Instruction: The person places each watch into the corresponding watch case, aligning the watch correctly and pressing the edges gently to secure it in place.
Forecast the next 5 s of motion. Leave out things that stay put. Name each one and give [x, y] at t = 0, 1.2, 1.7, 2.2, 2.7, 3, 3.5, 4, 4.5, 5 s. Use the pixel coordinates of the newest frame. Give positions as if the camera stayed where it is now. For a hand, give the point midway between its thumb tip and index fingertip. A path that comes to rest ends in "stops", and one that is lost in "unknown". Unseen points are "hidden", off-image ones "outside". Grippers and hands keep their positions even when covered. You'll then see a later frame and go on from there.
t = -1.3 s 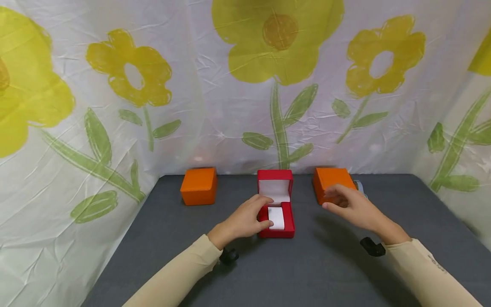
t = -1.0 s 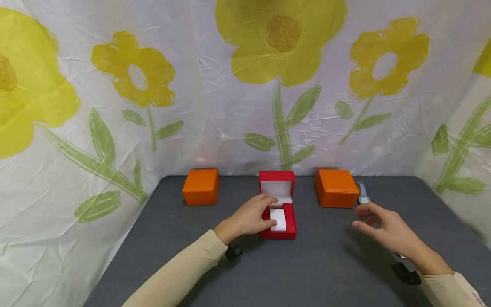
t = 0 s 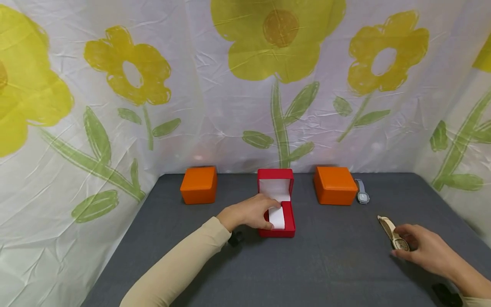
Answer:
white watch cushion: [276, 217] [277, 214] [276, 210] [280, 211] [278, 211] [276, 208] [272, 204] [271, 203] [270, 198] [271, 199]
cream wristwatch: [396, 238] [375, 227] [343, 220] [311, 206] [294, 203] [289, 203] [285, 202] [283, 203] [279, 197] [281, 197]
left hand: [272, 218] [273, 210] [270, 208] [272, 209] [271, 208] [267, 205] [263, 201] stops
right hand: [384, 241] [370, 231] [340, 222] [310, 208] [290, 206] [284, 207] [280, 205] [282, 200] [277, 202] [278, 201]

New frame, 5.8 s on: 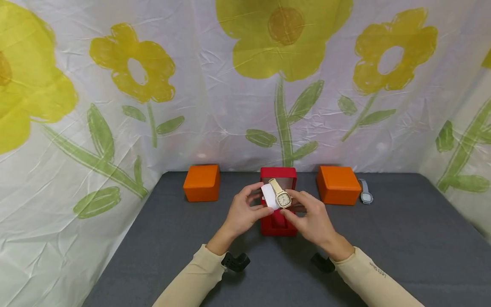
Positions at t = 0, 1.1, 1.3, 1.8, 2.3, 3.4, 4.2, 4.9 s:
white watch cushion: [273, 196] [277, 206] [277, 206] [278, 207] [280, 209] [279, 212] stops
cream wristwatch: [282, 198] [284, 212] [283, 212] stops
left hand: [263, 196] [267, 204] [269, 205] [270, 207] [272, 207] [271, 211] [268, 210] [262, 215]
right hand: [279, 203] [280, 208] [280, 208] [276, 209] [277, 210] [277, 213] [277, 210] [286, 171]

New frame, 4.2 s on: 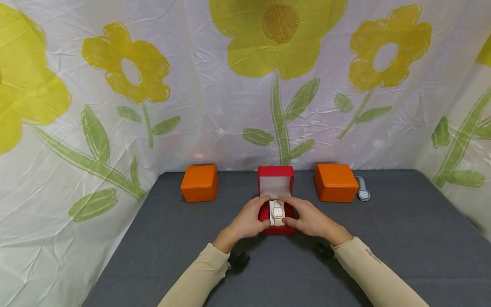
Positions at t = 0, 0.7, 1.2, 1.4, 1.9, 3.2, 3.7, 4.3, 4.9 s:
red watch case: [276, 210] [277, 210] [277, 210] [277, 210] [277, 210] [277, 208] [278, 208] [273, 199] [264, 183]
left hand: [266, 209] [260, 214] [258, 208] [257, 204] [258, 204] [259, 212] [259, 213] [254, 203] [247, 187]
right hand: [275, 209] [284, 170] [279, 175] [279, 179] [280, 186] [282, 216] [285, 213] [280, 201] [271, 185]

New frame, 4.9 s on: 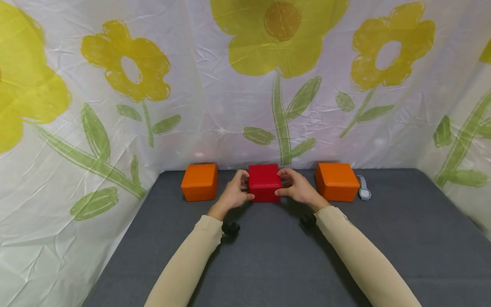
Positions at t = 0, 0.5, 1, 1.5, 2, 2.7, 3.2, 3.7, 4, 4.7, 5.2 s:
orange watch case: [338, 182] [338, 182] [338, 182] [338, 182] [339, 182] [334, 184] [323, 191] stops
left hand: [248, 186] [247, 185] [276, 191] [315, 196] [323, 184] [316, 183] [305, 189] [302, 196] stops
right hand: [272, 184] [272, 181] [302, 185] [343, 181] [347, 183] [341, 189] [331, 197] [330, 203] [330, 201] stops

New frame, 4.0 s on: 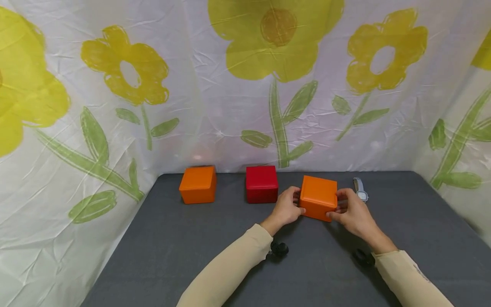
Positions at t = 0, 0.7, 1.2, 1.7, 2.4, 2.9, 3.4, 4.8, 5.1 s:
left hand: [299, 200] [301, 198] [300, 197] [300, 194] [300, 189] [301, 186] [301, 187] [315, 194] [315, 194]
right hand: [328, 203] [327, 201] [324, 202] [327, 200] [329, 173] [328, 161] [330, 159] [355, 191] [353, 193]

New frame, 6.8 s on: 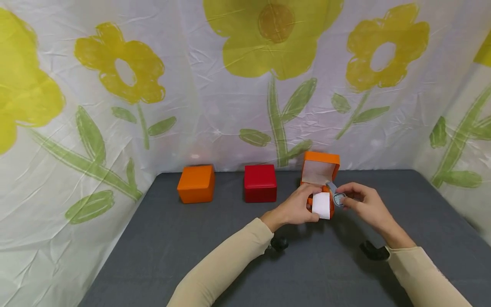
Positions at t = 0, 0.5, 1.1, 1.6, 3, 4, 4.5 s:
white watch cushion: [321, 206] [316, 202] [313, 197] [311, 196] [311, 198] [311, 205] [310, 206]
light blue wristwatch: [338, 197] [327, 204] [319, 197] [318, 195] [319, 196] [319, 209] [317, 209]
left hand: [315, 203] [311, 200] [307, 195] [305, 195] [303, 196] [300, 202] [300, 203]
right hand: [333, 194] [322, 200] [316, 201] [314, 199] [313, 198] [314, 207] [313, 208]

